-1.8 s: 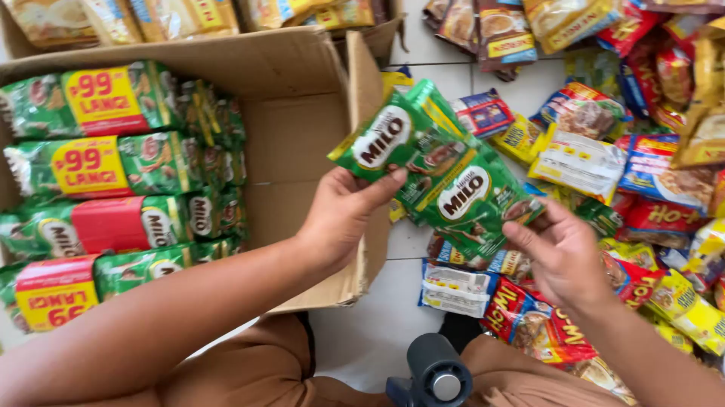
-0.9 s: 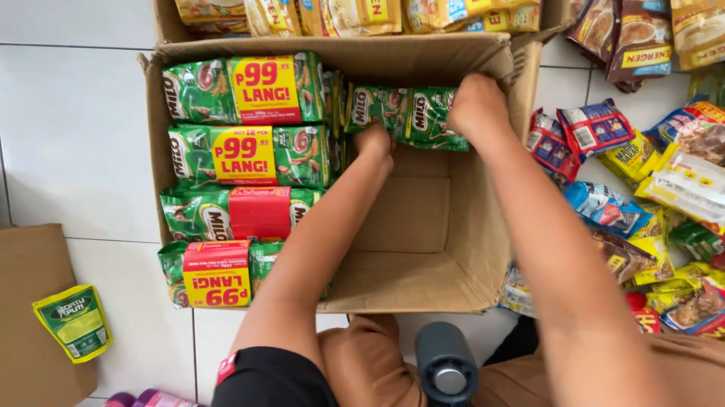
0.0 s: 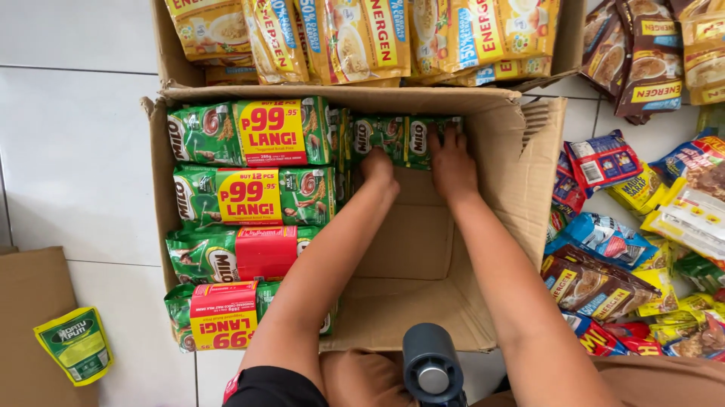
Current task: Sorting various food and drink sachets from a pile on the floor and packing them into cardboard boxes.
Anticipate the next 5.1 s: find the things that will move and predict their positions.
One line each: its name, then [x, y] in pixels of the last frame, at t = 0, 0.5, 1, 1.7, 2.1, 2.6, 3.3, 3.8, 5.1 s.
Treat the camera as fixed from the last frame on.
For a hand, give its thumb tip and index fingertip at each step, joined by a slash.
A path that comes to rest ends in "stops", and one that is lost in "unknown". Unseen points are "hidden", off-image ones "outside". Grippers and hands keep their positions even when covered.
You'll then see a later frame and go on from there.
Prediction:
green Milo sachet strip: [406, 140] [455, 167] [455, 167] [455, 167] [455, 167] [455, 167] [455, 167] [455, 167] hidden
green Milo bundle with red band: [700, 271] hidden hidden [665, 277] [677, 281] [636, 297] [648, 298] [651, 313] [411, 157]
left hand: [388, 137]/[395, 135] [448, 128]/[414, 104] outside/[712, 255] [700, 281]/[677, 250] [713, 298]/[690, 265] [639, 316]/[630, 270] [624, 311]/[661, 267] [616, 345]/[667, 278] [383, 154]/[382, 136]
right hand: [441, 157]/[433, 124] [479, 181]/[488, 169] outside/[722, 304] [715, 322]/outside [722, 330]/[717, 315] [687, 337]/[712, 287] [691, 340]/[710, 303] [696, 371]/outside [446, 164]/[441, 149]

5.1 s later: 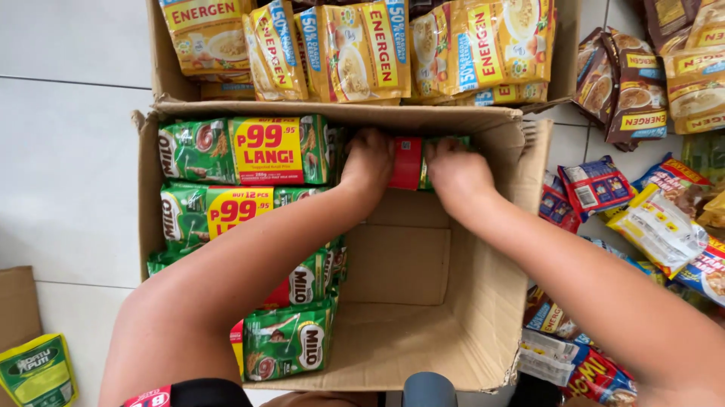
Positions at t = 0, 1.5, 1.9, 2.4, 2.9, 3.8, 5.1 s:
green Milo bundle with red band: [408, 163] [394, 148] stops
brown Energen sachet stack: [553, 317] [553, 317] [573, 308] [536, 298] [548, 271] [569, 282] [408, 201]
left hand: [381, 160]/[380, 142] [504, 236]/[472, 212] [622, 322]/[608, 298] [527, 291]/[538, 272] [554, 256]/[561, 243] [548, 286]/[602, 255] [351, 242]/[385, 163]
right hand: [444, 169]/[438, 154] [615, 268]/[616, 234] [626, 318]/[626, 293] [599, 323]/[608, 285] [615, 301]/[624, 276] [601, 327]/[626, 277] [457, 247]/[447, 177]

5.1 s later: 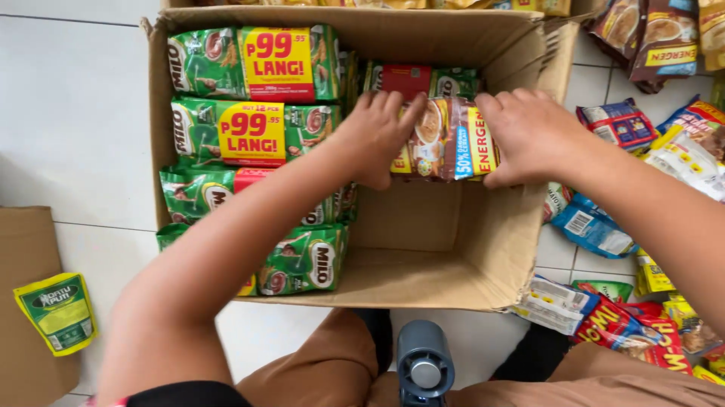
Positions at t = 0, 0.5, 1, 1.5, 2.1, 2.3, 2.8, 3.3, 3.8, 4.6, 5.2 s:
brown Energen sachet stack: [442, 138] [428, 138] [417, 149] [420, 146] [413, 143] stops
brown Energen sachet stack: [666, 40] [666, 40] [666, 40] [666, 40] [666, 40] [666, 40] [666, 40] [659, 44] [618, 145] [634, 149] [621, 146]
left hand: [381, 178]/[421, 93] [388, 164]/[414, 106] [406, 161]/[405, 132] [397, 166]/[410, 146] [539, 209]/[525, 166] [701, 180]/[678, 139] [674, 80]/[643, 76] [645, 87]/[634, 83] [585, 186]/[575, 178] [598, 198]/[575, 133] [571, 184]/[576, 125]
right hand: [491, 182]/[486, 107] [460, 148]/[457, 115] [452, 144]/[459, 131] [454, 162]/[457, 146] [593, 217]/[588, 203] [658, 190]/[652, 172] [671, 115]/[682, 92] [677, 90]/[681, 92] [633, 157]/[614, 146] [655, 168]/[636, 104] [657, 168]/[636, 109]

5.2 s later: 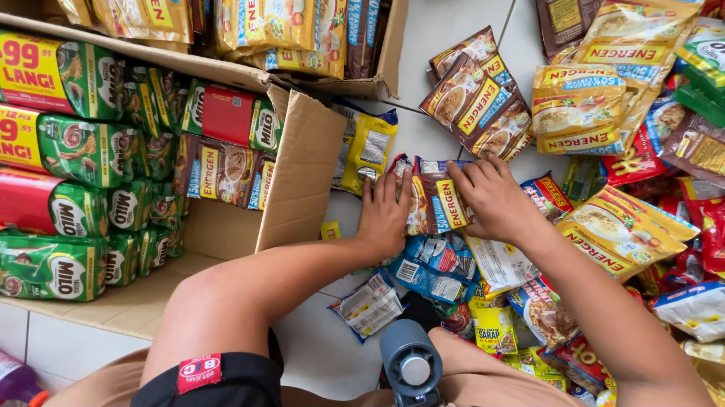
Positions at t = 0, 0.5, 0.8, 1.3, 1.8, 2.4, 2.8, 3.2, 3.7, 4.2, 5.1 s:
brown Energen sachet stack: [436, 201] [426, 204] [318, 193] [173, 172] [247, 180] [205, 180] [223, 155] stops
brown Energen sachet stack: [478, 102] [478, 102] [478, 102] [478, 102] [478, 102] [478, 102] [478, 102] [478, 102] [474, 118] [477, 123] [476, 124]
left hand: [400, 229]/[404, 170] [362, 240]/[392, 149] [242, 247]/[248, 119] [136, 212]/[122, 120] [231, 179]/[235, 147] [198, 232]/[190, 164] [147, 279]/[160, 182] [429, 162]/[465, 67] [470, 120]/[495, 104] [457, 106]/[519, 100] [431, 125]/[489, 86]
right hand: [470, 231]/[450, 165] [466, 257]/[459, 164] [386, 264]/[368, 136] [222, 221]/[208, 146] [272, 211]/[268, 162] [255, 227]/[247, 213] [319, 263]/[320, 247] [481, 177]/[496, 130] [472, 174]/[514, 114] [470, 167]/[520, 113] [474, 156]/[521, 99]

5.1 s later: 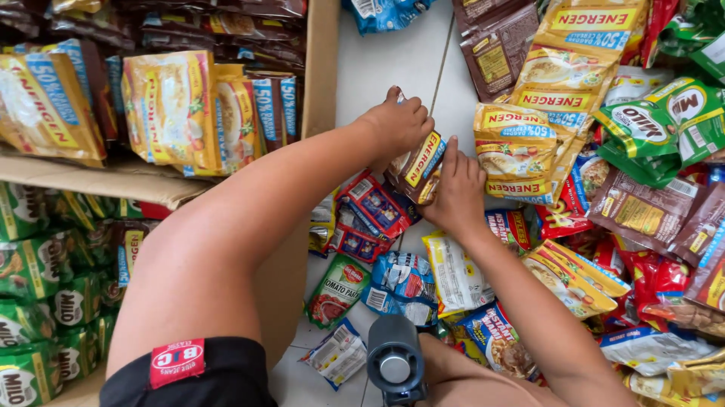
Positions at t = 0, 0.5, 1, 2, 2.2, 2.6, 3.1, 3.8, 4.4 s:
brown Energen sachet stack: [417, 162] [382, 222] [69, 354] [166, 271] [169, 265] [150, 273] stops
yellow Energen sachet strip: [538, 127] [538, 127] [538, 127] [538, 127] [538, 127] [538, 127] [538, 127] [506, 127] [465, 152]
left hand: [371, 168]/[425, 121] [331, 226]/[405, 184] [34, 377]/outside [158, 302]/[131, 238] [166, 268]/[149, 241] [75, 356]/[31, 283] [338, 349]/[349, 283] [527, 163]/[450, 125] [428, 195]/[380, 125]
right hand: [420, 193]/[456, 137] [420, 266]/[436, 179] [157, 380]/[42, 308] [215, 314]/[167, 236] [198, 313]/[165, 237] [146, 357]/[150, 338] [436, 234]/[443, 211] [496, 195]/[504, 188] [437, 233]/[430, 217]

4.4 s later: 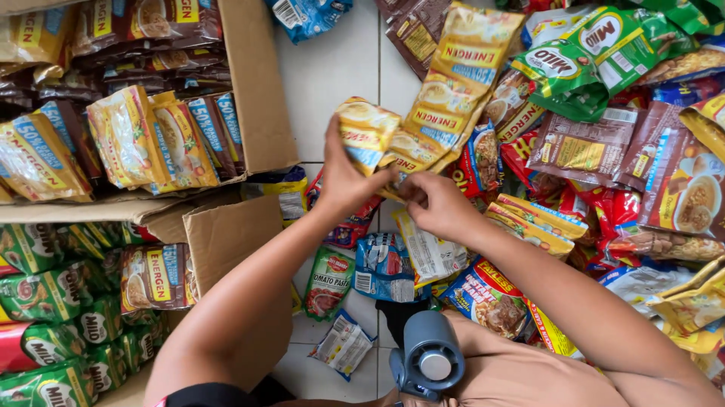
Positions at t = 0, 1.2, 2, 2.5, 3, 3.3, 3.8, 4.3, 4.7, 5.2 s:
yellow Energen sachet strip: [419, 124] [356, 160] [371, 176] [386, 244] [378, 260] [401, 210] [350, 165] [234, 188] [104, 291] [145, 301]
left hand: [393, 172]/[334, 116] [332, 181]/[335, 156] [336, 214]/[330, 187] [326, 167]/[344, 193] [366, 202]/[363, 187] [340, 196]/[372, 182] [318, 187]/[318, 158] [129, 254]/[157, 218] outside/[27, 333] [74, 364]/[103, 331]
right hand: [409, 206]/[401, 193] [381, 194]/[410, 124] [393, 208]/[415, 175] [366, 300]/[366, 263] [372, 312]/[366, 277] [395, 218]/[400, 185] [395, 226]/[381, 184] [295, 262]/[287, 218] [115, 344]/[127, 294] [107, 337]/[131, 289]

